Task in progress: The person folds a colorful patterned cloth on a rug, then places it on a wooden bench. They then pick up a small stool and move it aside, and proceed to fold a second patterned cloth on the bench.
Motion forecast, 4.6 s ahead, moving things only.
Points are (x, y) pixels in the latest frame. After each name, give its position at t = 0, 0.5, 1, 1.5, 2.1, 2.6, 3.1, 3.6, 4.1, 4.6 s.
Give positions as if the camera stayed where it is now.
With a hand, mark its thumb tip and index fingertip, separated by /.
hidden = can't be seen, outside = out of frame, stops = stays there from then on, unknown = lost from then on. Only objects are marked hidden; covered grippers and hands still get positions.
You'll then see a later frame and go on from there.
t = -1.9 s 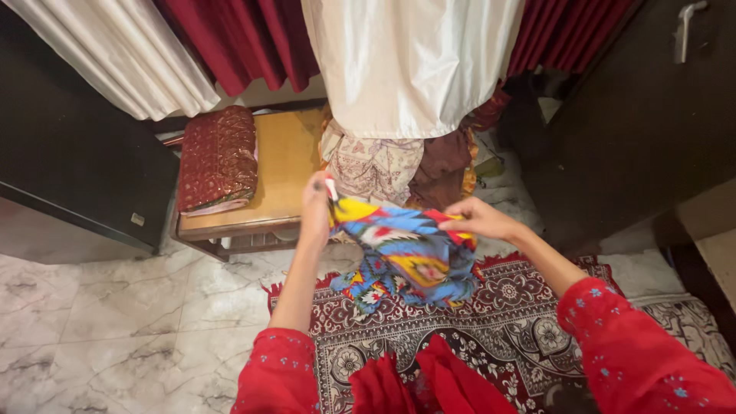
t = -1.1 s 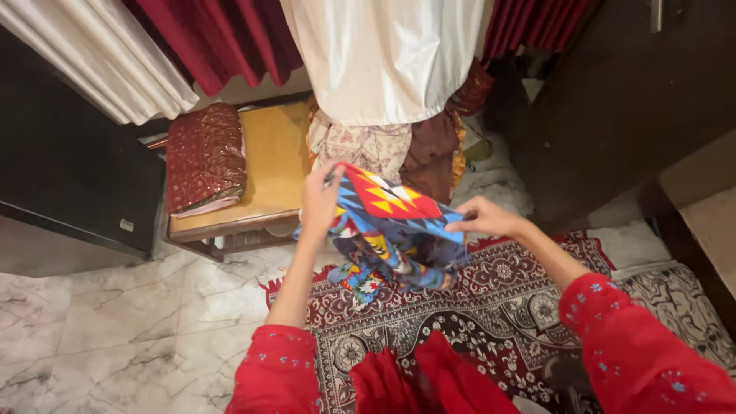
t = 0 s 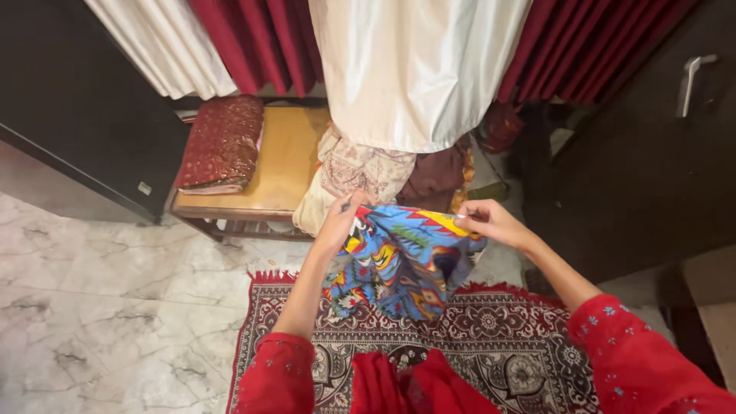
blue multicolored patterned cloth: (400, 255) (405, 258) (402, 247) (407, 255) (455, 249) (476, 231) (499, 235) (511, 248) (492, 214) (499, 249)
left hand: (362, 192)/(369, 205) (397, 224)/(393, 217) (367, 189)/(369, 187) (393, 196)/(397, 193) (464, 172)/(464, 175) (451, 146)/(451, 148) (479, 179)/(474, 160) (536, 195)/(537, 188) (429, 130)/(430, 131) (538, 185)/(525, 183)
right hand: (454, 221)/(460, 227) (448, 224)/(447, 222) (483, 232)/(480, 221) (501, 223)/(491, 221) (512, 219)/(501, 221) (547, 240)/(555, 236) (576, 207)/(571, 202) (551, 234)/(551, 226) (570, 205)/(556, 198) (515, 200)/(509, 201)

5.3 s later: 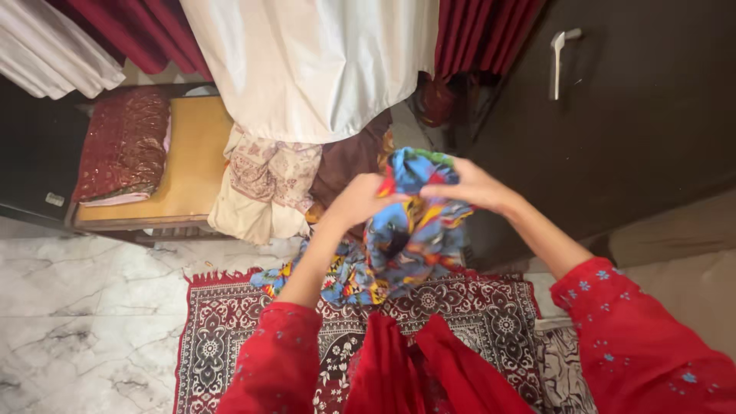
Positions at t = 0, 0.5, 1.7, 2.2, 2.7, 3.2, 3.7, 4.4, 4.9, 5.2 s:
blue multicolored patterned cloth: (408, 228) (410, 229) (388, 245) (395, 224) (393, 225) (382, 221) (383, 213) (394, 232) (426, 217) (425, 246)
left hand: (402, 201)/(392, 195) (398, 220)/(386, 221) (396, 204)/(392, 197) (327, 239)/(315, 234) (372, 217)/(359, 209) (274, 179)/(273, 181) (270, 152)/(272, 140) (417, 165)/(390, 148) (381, 212)/(385, 201) (410, 200)/(411, 183)
right hand: (425, 190)/(422, 169) (443, 165)/(443, 166) (398, 212)/(398, 196) (461, 159)/(465, 149) (434, 180)/(430, 169) (445, 171)/(453, 164) (458, 177)/(462, 157) (405, 166)/(404, 167) (464, 141)/(452, 136) (430, 201)/(418, 195)

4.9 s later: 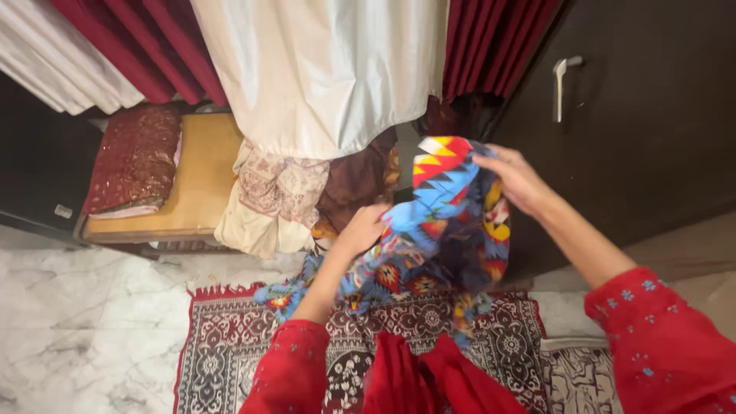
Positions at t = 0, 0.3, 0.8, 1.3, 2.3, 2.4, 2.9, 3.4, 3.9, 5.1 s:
blue multicolored patterned cloth: (435, 230) (433, 259) (432, 248) (437, 246) (421, 255) (418, 266) (422, 245) (420, 252) (425, 269) (413, 254)
left hand: (389, 224)/(393, 213) (418, 212)/(420, 196) (382, 234)/(386, 227) (379, 237)/(369, 248) (366, 240)/(368, 233) (392, 232)/(392, 225) (363, 238)/(365, 231) (335, 245)/(331, 240) (399, 223)/(395, 214) (358, 221)/(354, 214)
right hand: (472, 155)/(460, 150) (439, 214)/(426, 208) (448, 200)/(445, 164) (452, 181)/(446, 179) (420, 225)/(414, 190) (398, 245)/(389, 216) (425, 204)/(423, 183) (417, 206)/(428, 202) (406, 231)/(405, 216) (412, 205)/(413, 205)

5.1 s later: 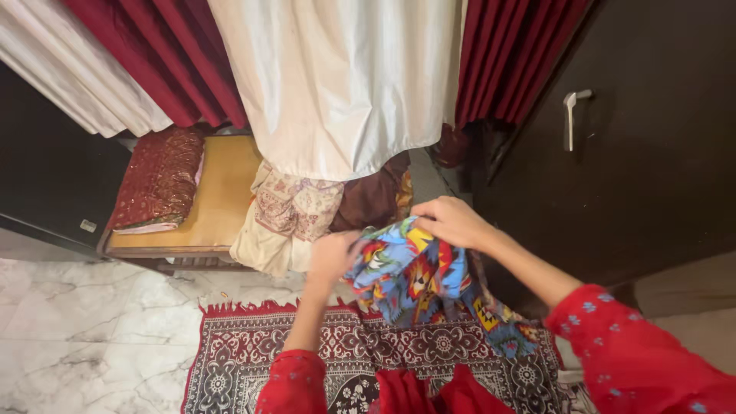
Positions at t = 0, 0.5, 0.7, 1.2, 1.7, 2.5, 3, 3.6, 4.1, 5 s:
blue multicolored patterned cloth: (420, 274) (382, 294) (386, 282) (396, 286) (404, 289) (426, 279) (431, 286) (429, 290) (432, 292) (434, 286)
left hand: (365, 241)/(362, 234) (333, 206)/(333, 207) (349, 210)/(349, 212) (373, 226)/(369, 231) (338, 213)/(351, 218) (405, 224)/(410, 216) (392, 222)/(396, 216) (378, 224)/(393, 215) (389, 222)/(400, 219) (405, 261)/(397, 257)
right hand: (418, 225)/(419, 225) (419, 300)/(382, 277) (414, 255)/(411, 256) (409, 233)/(404, 233) (409, 255)/(405, 250) (411, 223)/(412, 214) (424, 241)/(417, 241) (410, 228)/(403, 228) (406, 231)/(400, 225) (418, 207)/(413, 201)

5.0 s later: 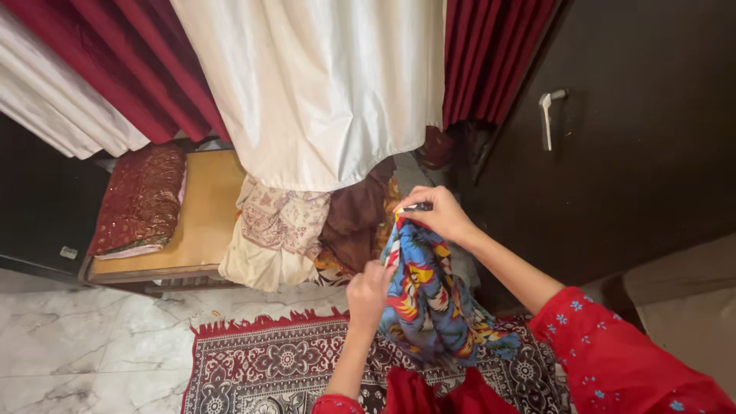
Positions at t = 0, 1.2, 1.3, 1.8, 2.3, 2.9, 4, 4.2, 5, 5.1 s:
blue multicolored patterned cloth: (423, 293) (437, 294) (435, 294) (425, 289) (422, 285) (424, 285) (427, 281) (428, 288) (439, 271) (440, 271)
left hand: (393, 270)/(384, 266) (402, 255)/(392, 255) (400, 257)/(391, 258) (371, 257)/(369, 258) (375, 265)/(375, 268) (363, 247)/(368, 243) (381, 261)/(377, 243) (402, 250)/(389, 234) (399, 265)/(399, 257) (408, 245)/(405, 233)
right hand: (403, 215)/(397, 209) (402, 221)/(398, 211) (401, 224)/(395, 213) (402, 216)/(399, 206) (420, 200)/(418, 194) (430, 188)/(423, 190) (404, 194)/(401, 190) (400, 209)/(394, 201) (427, 179)/(420, 177) (418, 189)/(412, 186)

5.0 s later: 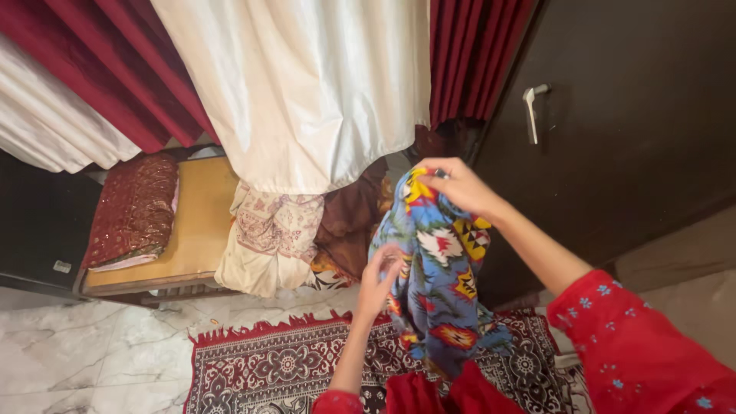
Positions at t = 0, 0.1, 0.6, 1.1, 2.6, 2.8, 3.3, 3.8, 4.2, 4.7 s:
blue multicolored patterned cloth: (437, 270) (438, 270) (433, 273) (428, 274) (418, 280) (422, 279) stops
left hand: (397, 265)/(398, 257) (406, 245)/(402, 233) (408, 266)/(401, 269) (371, 253)/(373, 251) (362, 241)/(373, 227) (387, 234)/(385, 226) (408, 237)/(400, 228) (409, 237)/(399, 234) (394, 257)/(387, 261) (379, 248)/(379, 249)
right hand: (422, 179)/(415, 178) (414, 190)/(407, 187) (420, 198)/(413, 195) (431, 194)/(419, 189) (400, 196)/(406, 190) (400, 195)/(407, 189) (400, 197)/(406, 189) (405, 198)/(408, 189) (417, 191)/(419, 182) (417, 186)/(420, 178)

